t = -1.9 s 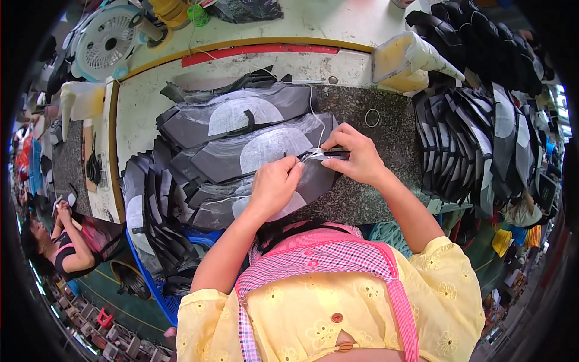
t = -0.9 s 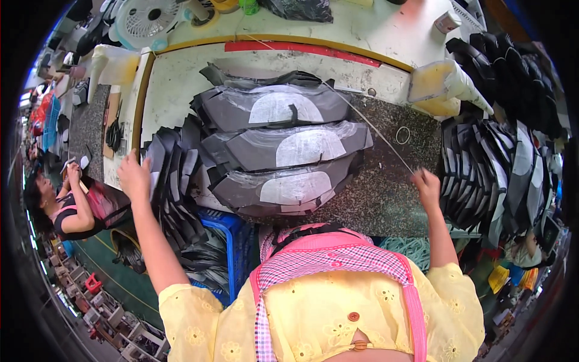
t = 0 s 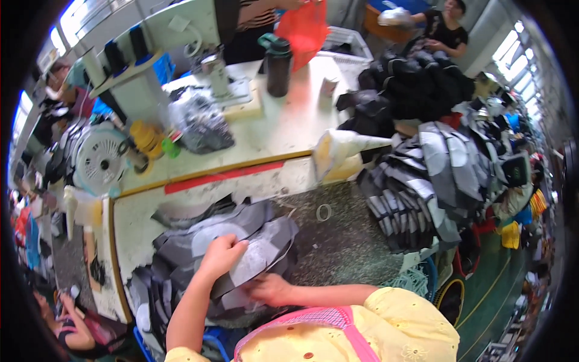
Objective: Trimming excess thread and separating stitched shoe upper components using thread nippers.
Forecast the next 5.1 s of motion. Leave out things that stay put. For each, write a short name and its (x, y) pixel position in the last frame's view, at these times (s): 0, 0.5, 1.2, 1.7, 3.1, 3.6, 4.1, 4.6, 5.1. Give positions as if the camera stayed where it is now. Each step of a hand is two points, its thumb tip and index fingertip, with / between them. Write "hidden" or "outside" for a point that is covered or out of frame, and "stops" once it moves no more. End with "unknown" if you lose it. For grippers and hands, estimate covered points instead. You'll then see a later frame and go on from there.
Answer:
thread nippers: hidden hidden hidden (311, 227) (276, 270) (279, 269) (279, 262) (270, 260) (288, 265)
white cord: (289, 211) (287, 216) (297, 230) (279, 224) (246, 269) (251, 258) (264, 247) (264, 239) (264, 236)
grey shoe upper piece: (256, 256) (264, 308) (267, 330) (252, 293) (257, 291) (238, 299) (239, 299) (241, 297) (248, 296)
left hand: (245, 244)/(237, 251) (231, 302)/(227, 297) (254, 329)/(254, 322) (238, 292)/(228, 291) (213, 293)/(206, 295) (258, 294)/(253, 287) (257, 294)/(257, 281) (259, 293)/(259, 278) (259, 295)/(253, 282)
right hand: (255, 299)/(256, 295) (298, 233)/(296, 240) (311, 224)/(313, 230) (301, 231)/(304, 236) (269, 274)/(272, 274) (273, 272)/(275, 269) (272, 269)/(279, 264) (267, 266)/(272, 257) (287, 269)/(288, 257)

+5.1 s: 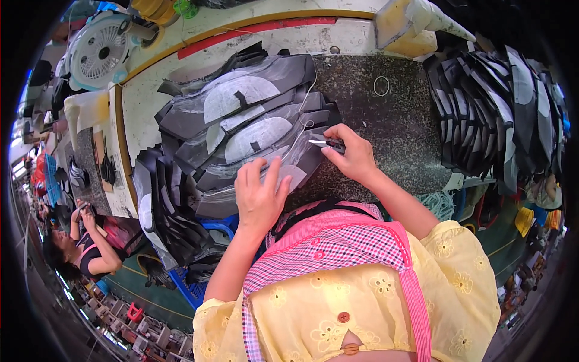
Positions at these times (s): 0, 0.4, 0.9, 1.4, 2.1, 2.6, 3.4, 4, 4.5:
thread nippers: (328, 144) (326, 126) (306, 144) (316, 117) (226, 199) (205, 215) (233, 254) (322, 98) (353, 94)
white cord: (304, 101) (304, 101) (304, 101) (301, 93) hidden hidden hidden (307, 111) (334, 79)
grey shoe upper piece: (271, 179) (277, 177) (96, 182) (147, 192) hidden hidden hidden hidden hidden
stack of grey shoe uppers: (166, 206) (166, 206) (166, 206) (166, 206) (183, 186) (184, 202) (214, 243) (204, 254) (204, 254)
left hand: (286, 180)/(281, 161) (269, 180)/(251, 169) (95, 215)/(103, 220) (160, 207)/(137, 201) (159, 185)/(166, 186) (175, 189)/(177, 185) (232, 226)/(222, 224) (257, 171)/(252, 158) (340, 106)/(324, 82)
right hand: (326, 149)/(330, 134) (325, 133)/(329, 127) (302, 153)/(297, 137) (303, 118)/(304, 115) (198, 190)/(206, 180) (184, 205)/(193, 200) (238, 268)/(237, 255) (321, 105)/(305, 92) (343, 101)/(348, 99)

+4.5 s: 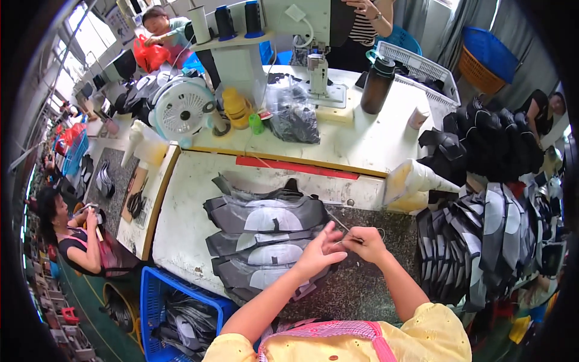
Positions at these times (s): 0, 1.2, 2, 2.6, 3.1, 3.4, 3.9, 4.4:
thread nippers: (353, 239) (309, 270) (324, 265) (321, 254) (328, 261) (325, 256) (315, 258) (294, 204)
white cord: (342, 226) (300, 240) (311, 246) (308, 232) (313, 225) (313, 225) (313, 225) (276, 194)
grey shoe upper piece: (270, 280) (270, 280) (281, 278) (275, 278) (277, 276) (277, 276) (160, 275) (191, 223)
left hand: (341, 247)/(334, 227) (249, 264)/(246, 266) (278, 278)/(275, 267) (300, 275)/(301, 263) (302, 272)/(300, 258) (303, 271)/(299, 262) (122, 244)/(129, 244) (199, 226)/(189, 217)
right hand: (344, 243)/(348, 242) (302, 272)/(302, 269) (316, 265)/(322, 264) (313, 256)/(317, 251) (326, 265)/(332, 255) (325, 258)/(328, 252) (311, 267)/(311, 251) (288, 208)/(295, 203)

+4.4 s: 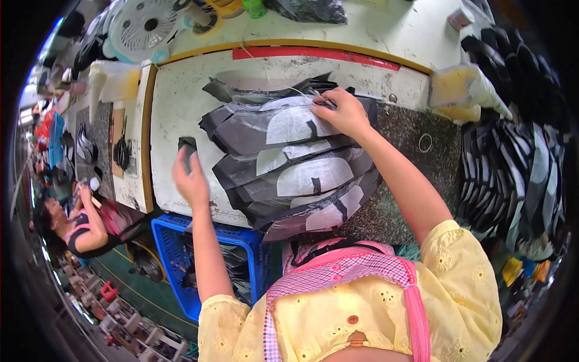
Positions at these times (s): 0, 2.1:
thread nippers: (324, 101) (394, 143)
white cord: (299, 91) (346, 125)
grey shoe upper piece: (188, 156) (186, 197)
left hand: (200, 154)/(185, 146) (258, 193)/(260, 200)
right hand: (316, 108)/(323, 101) (373, 151)/(377, 150)

